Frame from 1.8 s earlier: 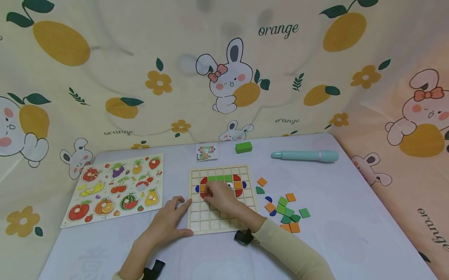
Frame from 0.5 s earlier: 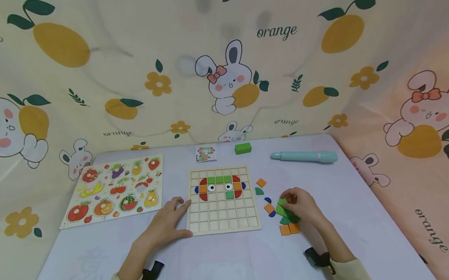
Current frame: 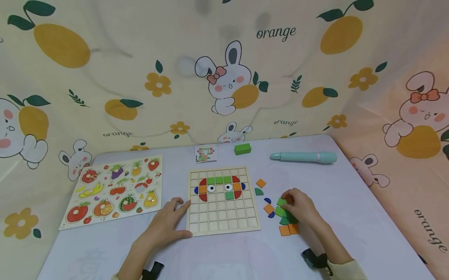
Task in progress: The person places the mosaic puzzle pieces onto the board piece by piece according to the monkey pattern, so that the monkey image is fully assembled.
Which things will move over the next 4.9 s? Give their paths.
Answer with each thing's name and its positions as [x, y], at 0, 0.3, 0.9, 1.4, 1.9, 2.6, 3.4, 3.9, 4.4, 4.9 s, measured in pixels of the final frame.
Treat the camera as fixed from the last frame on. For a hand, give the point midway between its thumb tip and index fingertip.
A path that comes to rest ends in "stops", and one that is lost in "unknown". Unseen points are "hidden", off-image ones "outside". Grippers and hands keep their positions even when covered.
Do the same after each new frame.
light green square tile: [281, 203] [282, 202] [251, 191] [217, 197] [212, 196] stops
dark green quarter-circle tile: [293, 220] [293, 220] [293, 220] [293, 220] [293, 220] [293, 220] [293, 220] [293, 220] [294, 218] [234, 201]
right hand: [286, 202] [285, 202] [254, 190] [221, 196] [216, 195] [216, 197] [239, 191] [288, 210] [297, 218] [237, 201]

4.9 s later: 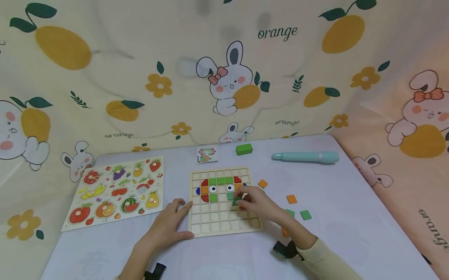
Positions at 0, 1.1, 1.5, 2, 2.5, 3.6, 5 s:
dark green quarter-circle tile: [236, 202] [205, 208] stops
orange square tile: [291, 199] [291, 199] [291, 199] [291, 199] [291, 199] [291, 199] [232, 197]
right hand: [239, 202] [208, 206] [208, 207] [207, 208] [248, 189] [294, 198] [232, 197]

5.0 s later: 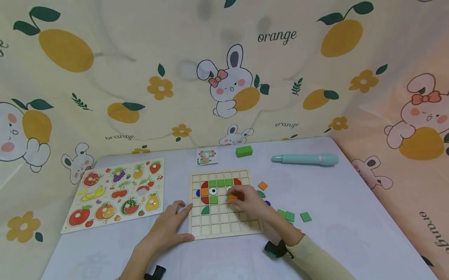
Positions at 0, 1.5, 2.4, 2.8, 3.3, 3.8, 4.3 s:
orange square tile: [232, 199] [213, 210] stops
orange square tile: [262, 186] [262, 186] [262, 186] [262, 185] [262, 185] [261, 181] [230, 203]
right hand: [232, 199] [215, 207] [265, 178] [264, 184] [265, 185] [261, 182] [230, 201]

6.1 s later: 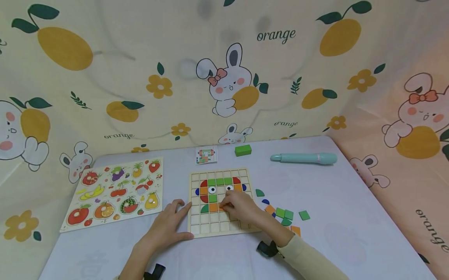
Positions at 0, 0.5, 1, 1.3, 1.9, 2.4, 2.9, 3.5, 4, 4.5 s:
green square tile: [288, 215] [288, 215] [288, 215] [288, 216] [288, 217] [289, 217] [289, 216] [245, 216] [215, 215] [214, 217]
right hand: [226, 208] [270, 201] [291, 214] [291, 214] [291, 215] [291, 217] [291, 217] [247, 214] [217, 213] [217, 216]

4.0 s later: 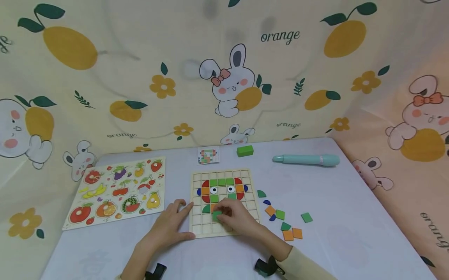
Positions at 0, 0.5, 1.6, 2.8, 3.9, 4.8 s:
light green square tile: [280, 215] [280, 215] [280, 215] [281, 215] [211, 211] [207, 217]
right hand: [219, 214] [218, 216] [229, 207] [283, 216] [214, 211] [209, 215]

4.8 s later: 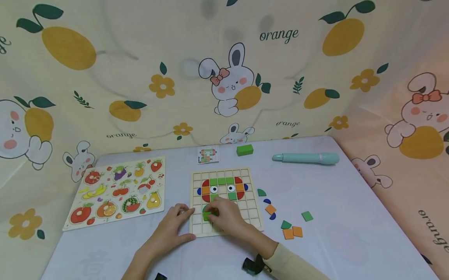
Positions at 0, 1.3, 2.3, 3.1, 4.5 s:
orange square tile: [270, 209] [270, 209] [271, 210] [269, 208] [225, 215]
right hand: [209, 214] [208, 218] [276, 209] [271, 207] [227, 213]

